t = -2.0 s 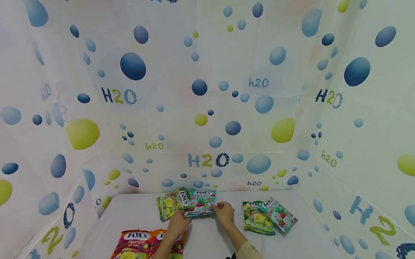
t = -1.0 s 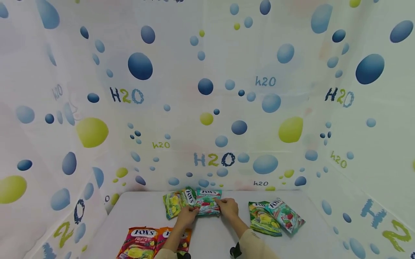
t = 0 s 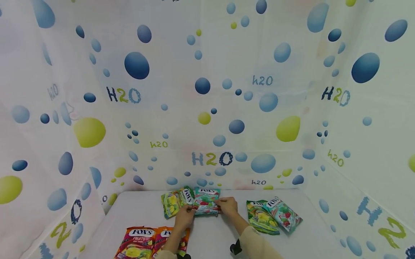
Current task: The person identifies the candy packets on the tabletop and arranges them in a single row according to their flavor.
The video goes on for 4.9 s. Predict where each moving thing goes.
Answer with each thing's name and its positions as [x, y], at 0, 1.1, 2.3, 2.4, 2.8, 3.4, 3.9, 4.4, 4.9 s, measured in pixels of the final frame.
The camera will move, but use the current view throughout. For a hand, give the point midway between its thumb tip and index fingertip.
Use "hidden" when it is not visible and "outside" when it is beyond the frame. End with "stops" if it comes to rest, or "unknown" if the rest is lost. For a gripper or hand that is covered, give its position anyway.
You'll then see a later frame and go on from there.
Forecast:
teal mint candy packet: [207, 201] [209, 201] [208, 201] [208, 201] [207, 204] [208, 206] [208, 211] [207, 216] [207, 219]
left hand: [189, 209] [191, 209] [190, 209] [190, 209] [189, 211] [190, 215] [189, 219] [188, 225] [187, 229]
right hand: [211, 201] [212, 201] [212, 200] [212, 200] [212, 202] [213, 205] [214, 208] [213, 213] [213, 217]

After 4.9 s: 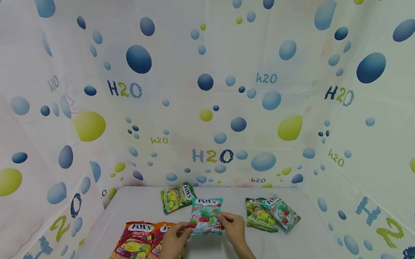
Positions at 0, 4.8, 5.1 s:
teal mint candy packet: [206, 216] [204, 239] [204, 239]
right hand: [213, 214] [222, 235] [228, 232]

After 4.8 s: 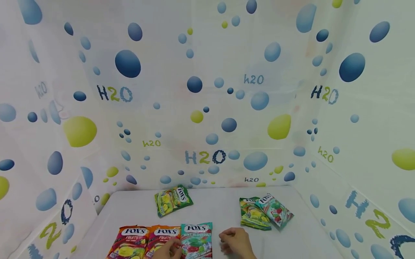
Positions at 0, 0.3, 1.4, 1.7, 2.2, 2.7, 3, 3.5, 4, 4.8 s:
right hand: [216, 235] [223, 232] [259, 226] [267, 229] [283, 226] [291, 222] [292, 219] [291, 217] [290, 214] [288, 212]

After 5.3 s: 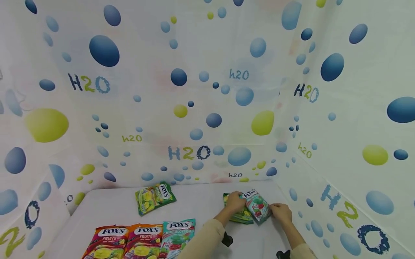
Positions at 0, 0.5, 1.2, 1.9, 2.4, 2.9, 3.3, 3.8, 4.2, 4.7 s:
teal mint candy packet: [257, 206] [257, 206] [257, 208] [253, 205] [247, 204] [241, 203] [236, 204] [233, 206] [228, 207] [223, 212]
left hand: [238, 198] [239, 198] [237, 199] [233, 197] [229, 195] [223, 192] [219, 193] [214, 195] [210, 197] [205, 201]
right hand: [266, 206] [264, 206] [265, 208] [262, 208] [255, 208] [249, 208] [244, 208] [240, 210] [236, 211] [232, 216]

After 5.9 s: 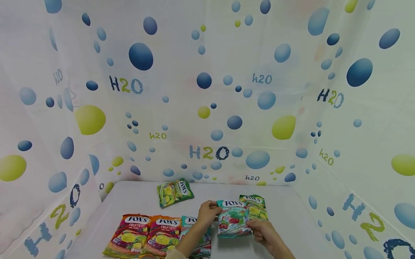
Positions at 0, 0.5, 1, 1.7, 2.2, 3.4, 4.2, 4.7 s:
teal mint candy packet: [233, 219] [230, 224] [227, 228] [227, 231] [227, 232] [227, 236] stops
left hand: [216, 205] [213, 210] [210, 216] [208, 217] [207, 217] [206, 219] [212, 215] [224, 212]
right hand: [241, 223] [239, 229] [235, 233] [235, 238] [236, 239] [235, 242] [245, 235] [258, 222]

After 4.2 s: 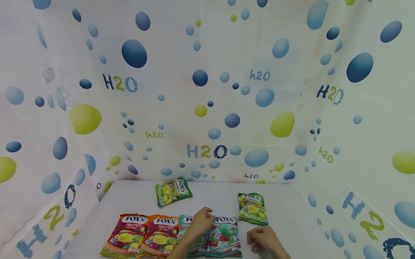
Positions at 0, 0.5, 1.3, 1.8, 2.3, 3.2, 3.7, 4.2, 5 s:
green and yellow candy packet: [252, 209] [252, 209] [252, 209] [253, 209] [253, 209] [254, 209] [254, 207] [256, 208] [257, 216]
left hand: [210, 214] [222, 212] [236, 208] [238, 208] [239, 209] [240, 206] [240, 206] [242, 208] [242, 216]
right hand: [244, 234] [256, 221] [264, 211] [260, 212] [260, 212] [261, 210] [260, 206] [264, 206] [264, 213]

